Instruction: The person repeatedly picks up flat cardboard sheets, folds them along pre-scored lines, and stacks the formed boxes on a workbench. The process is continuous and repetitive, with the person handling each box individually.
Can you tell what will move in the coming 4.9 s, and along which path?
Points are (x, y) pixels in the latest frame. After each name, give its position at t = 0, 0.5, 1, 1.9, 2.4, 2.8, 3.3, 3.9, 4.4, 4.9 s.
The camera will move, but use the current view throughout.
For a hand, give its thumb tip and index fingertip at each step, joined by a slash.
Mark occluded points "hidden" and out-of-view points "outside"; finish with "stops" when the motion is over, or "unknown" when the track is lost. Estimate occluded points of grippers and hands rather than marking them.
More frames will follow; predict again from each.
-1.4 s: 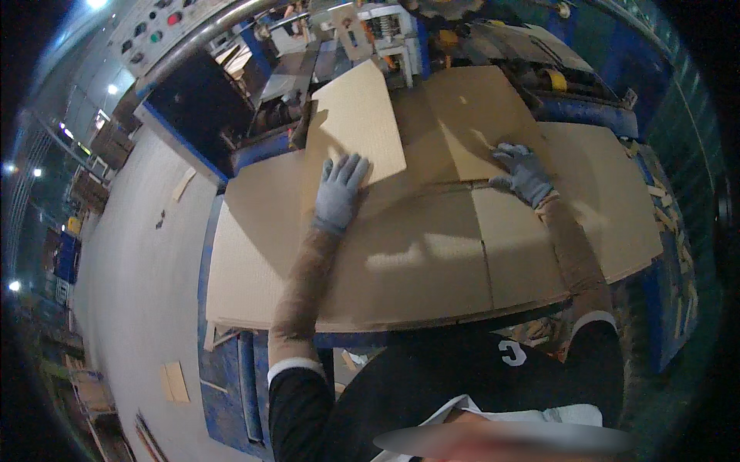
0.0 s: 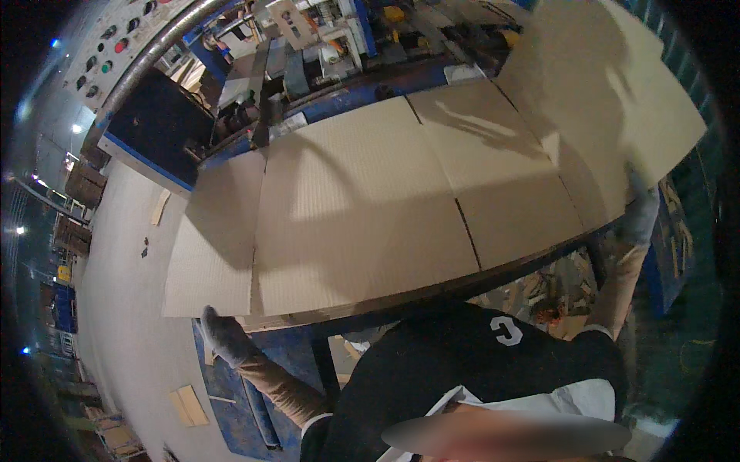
brown slotted cardboard sheet: (410, 202) (412, 205) (388, 123) hidden hidden hidden hidden hidden hidden hidden
brown slotted cardboard sheet: hidden (578, 151) (578, 151) (444, 185) (430, 207) (413, 199) (381, 124) (316, 58) hidden hidden
brown slotted cardboard sheet: hidden hidden hidden hidden hidden (578, 148) (578, 148) (390, 200) (391, 204) (408, 208)
left hand: (206, 313)/(204, 307) (330, 303)/(344, 272) (310, 194)/(305, 164) (211, 309)/(205, 311) (207, 299)/(207, 286) (327, 305)/(343, 274) (315, 202)/(309, 170) (229, 302)/(214, 322) (175, 333)/(168, 317) (203, 306)/(196, 294)
right hand: (635, 175)/(632, 162) (510, 268)/(500, 253) (466, 160)/(458, 123) (616, 172)/(620, 169) (651, 154)/(653, 142) (518, 267)/(505, 256) (471, 168)/(467, 135) (598, 190)/(609, 184) (624, 144)/(630, 136) (638, 184)/(645, 169)

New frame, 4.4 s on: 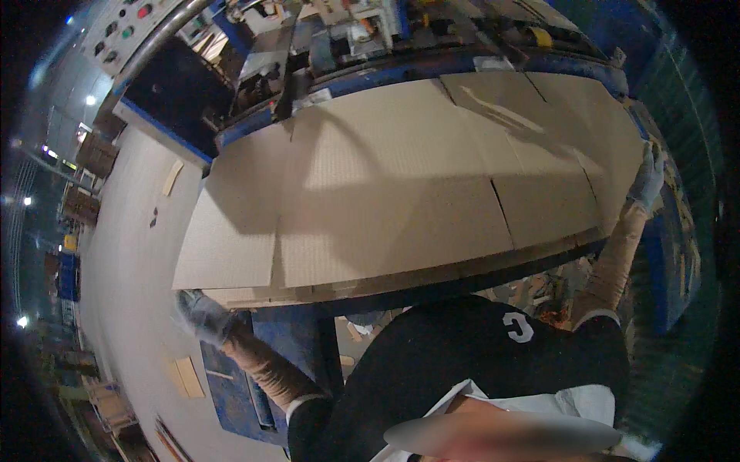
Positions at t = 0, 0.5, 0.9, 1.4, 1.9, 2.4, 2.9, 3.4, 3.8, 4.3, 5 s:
brown slotted cardboard sheet: (416, 182) (436, 186) (437, 185) (427, 103) (456, 33) hidden hidden hidden hidden hidden hidden
brown slotted cardboard sheet: hidden hidden (606, 153) (606, 153) (606, 153) (509, 147) (487, 145) (434, 210) (432, 185) (408, 101) (376, 43)
brown slotted cardboard sheet: hidden hidden hidden hidden hidden hidden hidden (612, 159) (612, 159) (612, 159) (394, 183)
left hand: (180, 302)/(173, 286) (211, 275)/(204, 263) (355, 281)/(371, 251) (358, 188)/(355, 154) (277, 194)/(239, 185) (229, 285)/(220, 299) (161, 269)/(163, 260) (284, 290)/(267, 268) (348, 275)/(360, 246) (344, 170)/(339, 137) (248, 261)/(231, 285)
right hand: (645, 152)/(650, 145) (656, 193)/(663, 179) (544, 269)/(534, 257) (518, 168)/(512, 135) (543, 154)/(547, 134) (607, 221)/(622, 209) (629, 181)/(640, 181) (580, 272)/(582, 255) (546, 263)/(543, 238) (509, 157)/(505, 128) (612, 178)/(615, 167)

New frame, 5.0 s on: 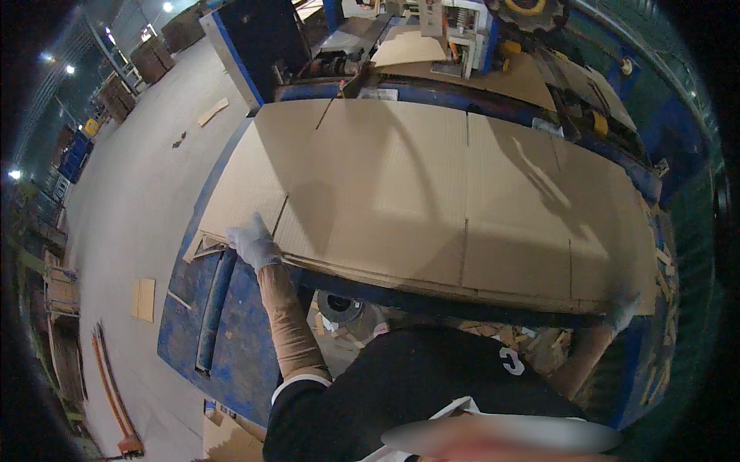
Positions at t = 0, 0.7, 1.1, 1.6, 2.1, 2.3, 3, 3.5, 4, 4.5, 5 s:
brown slotted cardboard sheet: (422, 196) (438, 182) (458, 215) (456, 204) (465, 199) (463, 191) (467, 160) (463, 103) hidden hidden hidden
brown slotted cardboard sheet: hidden hidden (629, 223) (629, 223) (629, 223) (629, 223) (629, 223) (629, 223) (459, 193) (492, 194) (491, 213)
left hand: (260, 209)/(233, 225) (216, 193)/(212, 186) (297, 248)/(295, 213) (314, 258)/(344, 241) (324, 146)/(322, 152) (338, 144)/(333, 144) (360, 214)/(364, 178) (373, 132)/(373, 104) (240, 214)/(221, 230) (200, 199)/(209, 193) (343, 270)/(366, 246)
right hand: (613, 272)/(620, 263) (643, 278)/(653, 277) (519, 323)/(518, 307) (532, 299)/(544, 268) (581, 212)/(577, 214) (574, 212)/(578, 217) (538, 277)/(555, 234) (545, 179)/(553, 160) (596, 304)/(605, 293) (653, 278)/(654, 271) (528, 331)/(525, 318)

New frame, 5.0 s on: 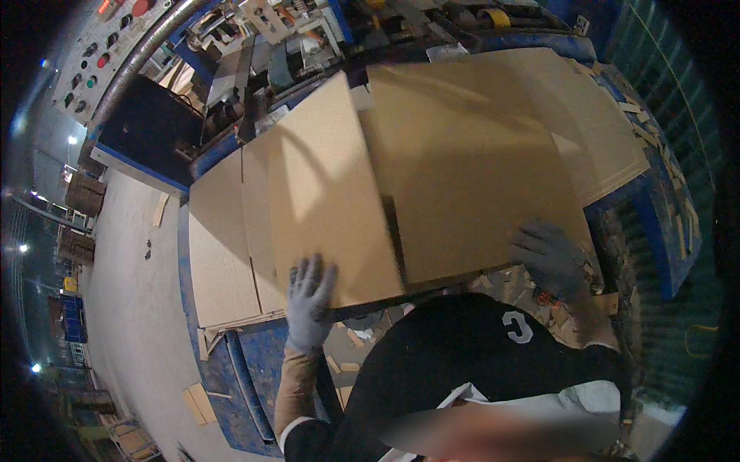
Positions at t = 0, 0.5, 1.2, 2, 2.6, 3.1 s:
brown slotted cardboard sheet: (410, 185) (381, 144) (388, 160) (384, 158) (374, 132) (351, 61)
left hand: (326, 298)/(331, 267) (312, 272)/(321, 239) (262, 199)/(251, 193) (351, 261)/(331, 220) (288, 225)/(286, 197) (258, 227)/(220, 224)
right hand: (530, 260)/(518, 250) (498, 203)/(488, 185) (488, 76)/(487, 71) (492, 138)/(492, 108) (508, 171)/(500, 132) (540, 135)/(546, 119)

